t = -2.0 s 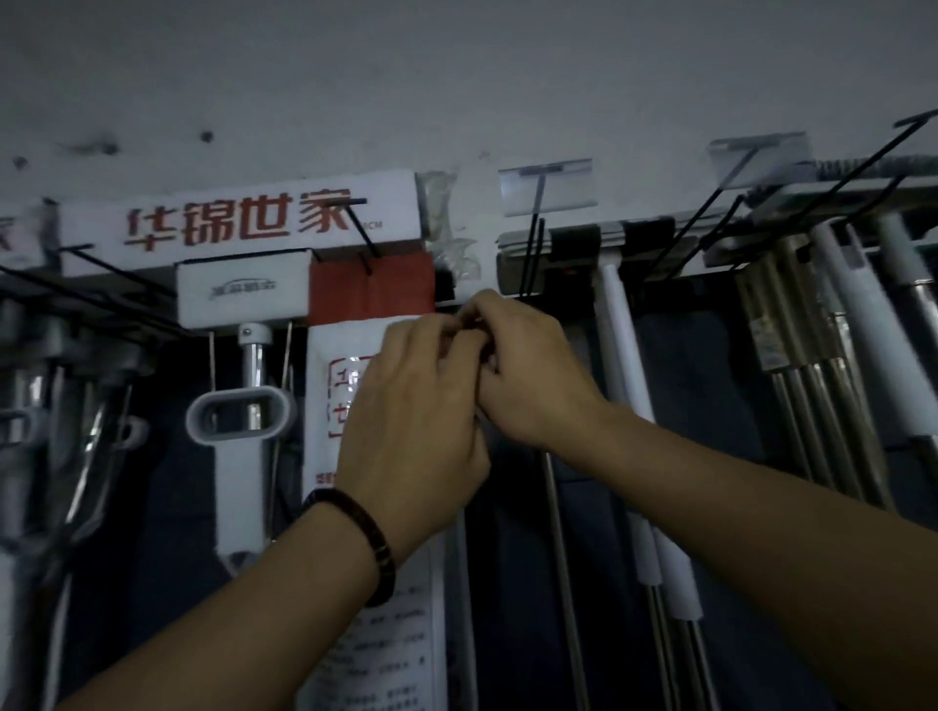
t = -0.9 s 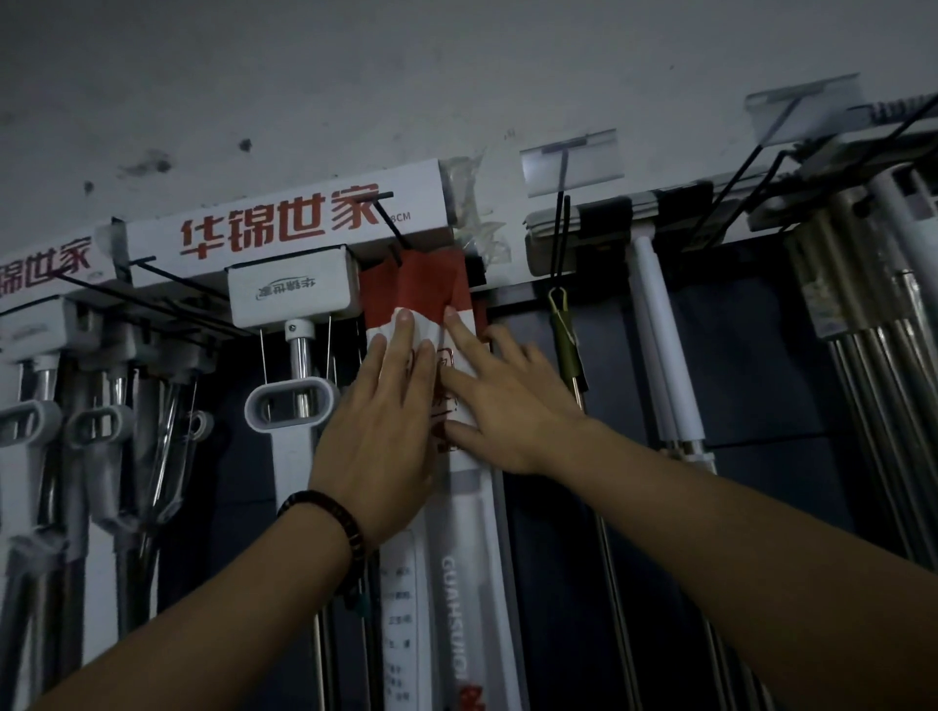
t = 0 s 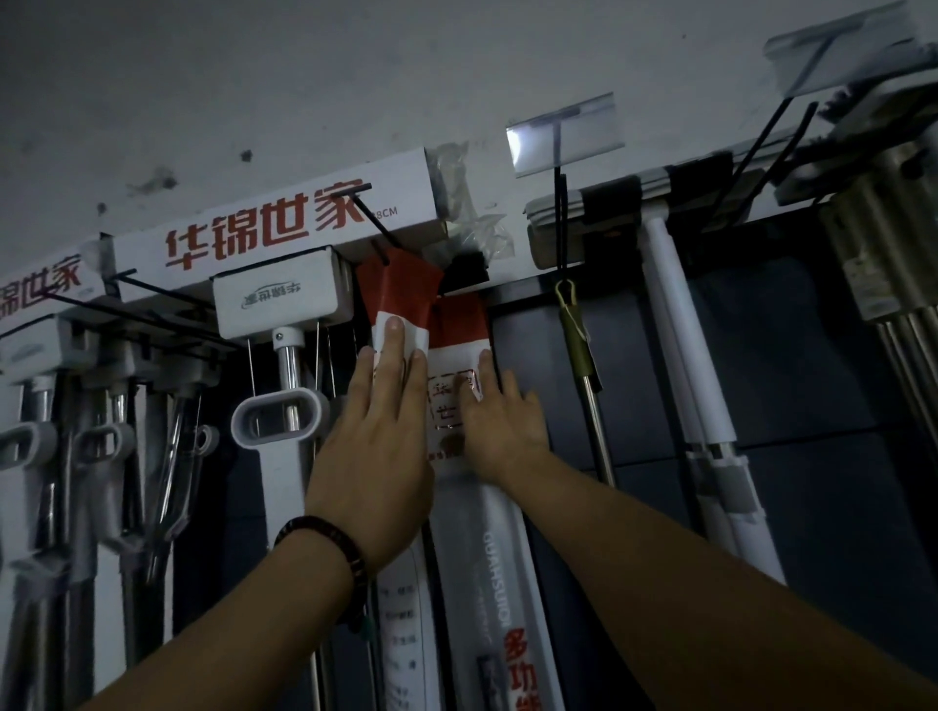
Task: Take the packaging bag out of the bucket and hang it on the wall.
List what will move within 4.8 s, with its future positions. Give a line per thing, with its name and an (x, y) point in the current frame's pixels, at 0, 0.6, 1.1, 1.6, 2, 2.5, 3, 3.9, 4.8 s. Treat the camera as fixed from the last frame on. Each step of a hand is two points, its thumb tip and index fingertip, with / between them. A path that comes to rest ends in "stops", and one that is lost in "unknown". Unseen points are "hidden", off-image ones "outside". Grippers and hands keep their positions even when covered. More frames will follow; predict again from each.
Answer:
long white and red packaging bag with printed instructions: (402, 579) (399, 575) (444, 585) (457, 566) (467, 545) (476, 532) (467, 553) (457, 598) (457, 598)
translucent packaging bag with red top: (491, 564) (496, 559) (501, 620) hidden hidden hidden hidden hidden hidden
sponge mop with wide boxed head: (284, 476) (284, 476) (284, 476) (284, 476) (284, 476) (284, 476) (284, 476) (314, 475) (344, 471)
left hand: (406, 452)/(415, 349) (404, 451)/(408, 356) (471, 433)/(421, 345) (472, 434)/(429, 357) (487, 448)/(458, 375) (497, 448)/(491, 378) (456, 447)/(459, 393) (261, 332)/(240, 242) (282, 358)/(266, 286)
right hand: (465, 441)/(466, 371) (469, 448)/(472, 378) (408, 427)/(411, 350) (411, 443)/(424, 359) (426, 432)/(462, 374) (434, 413)/(471, 376) (426, 380)/(452, 383) (286, 316)/(277, 230) (309, 345)/(312, 277)

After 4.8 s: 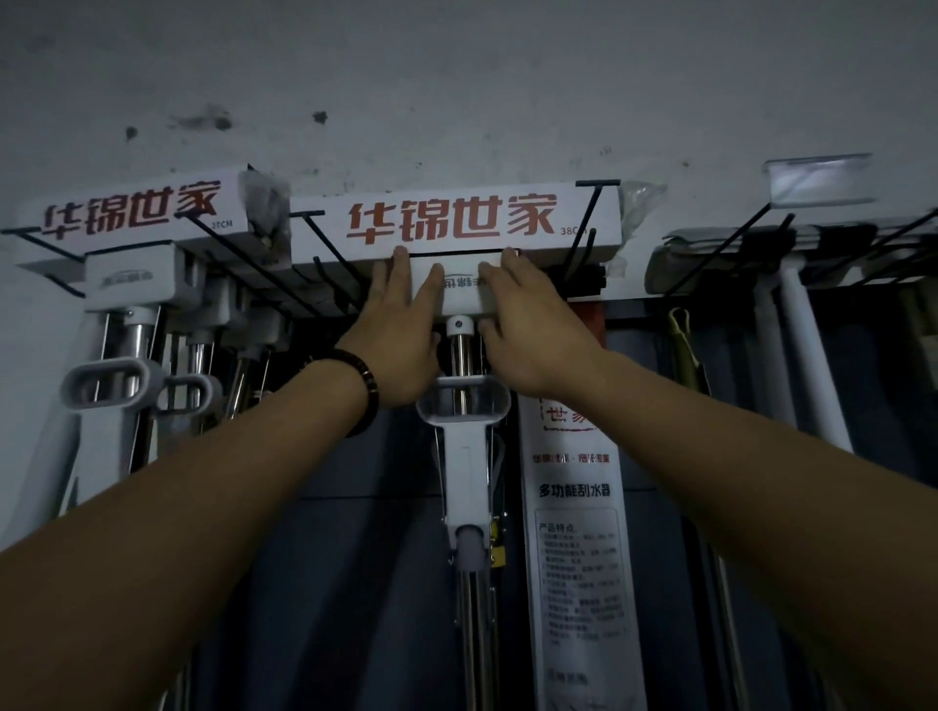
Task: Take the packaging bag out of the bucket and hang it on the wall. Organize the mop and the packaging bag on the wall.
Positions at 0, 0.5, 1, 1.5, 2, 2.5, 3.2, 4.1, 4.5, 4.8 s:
sponge mop with narrower boxed head: (107, 440) (107, 440) (107, 440) (107, 440) (107, 440) (107, 440) (113, 457) (184, 457) (190, 453) (204, 455)
steel mop with white grip and red tip: (37, 491) (37, 491) (37, 491) (37, 491) (37, 491) (37, 491) (37, 491) (37, 491) (30, 566) (51, 568)
left hand: (431, 335)/(430, 258) (439, 508)/(431, 423) outside unknown
right hand: (481, 328)/(489, 259) (434, 458)/(444, 404) outside unknown

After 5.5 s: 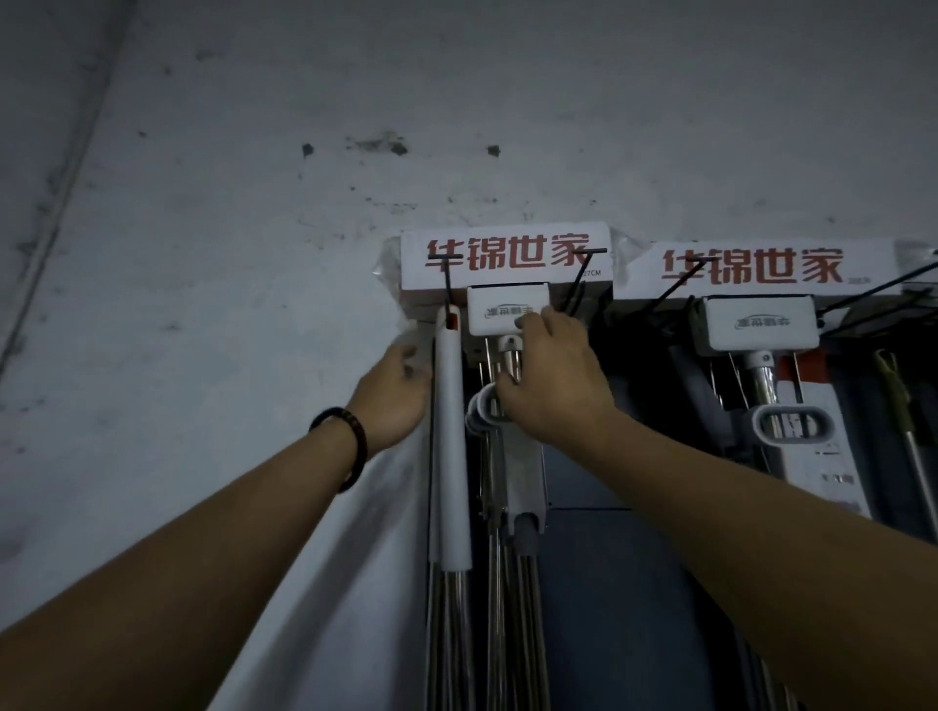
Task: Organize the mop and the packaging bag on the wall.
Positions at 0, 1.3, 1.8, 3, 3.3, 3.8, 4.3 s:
sponge mop with narrower boxed head: (522, 469) (490, 444) stops
steel mop with white grip and red tip: (456, 564) (480, 555) (482, 557) (485, 556) (477, 550) (473, 544) (468, 550)
bunch of steel mops with white grips: (434, 572) (426, 546) (407, 553) (429, 548) (409, 554) (409, 559) (401, 577)
left hand: (427, 369)/(414, 346) (445, 471)/(430, 430) (419, 444)/(421, 422) (444, 479)/(436, 427) (438, 503)/(447, 485) (460, 624)/(440, 537) (421, 634)/(418, 591)
right hand: (505, 377)/(523, 329) (434, 468)/(444, 381) (435, 469)/(444, 380) (453, 469)/(451, 382) (452, 467)/(449, 384) (447, 479)/(449, 404) (443, 572)/(467, 552)

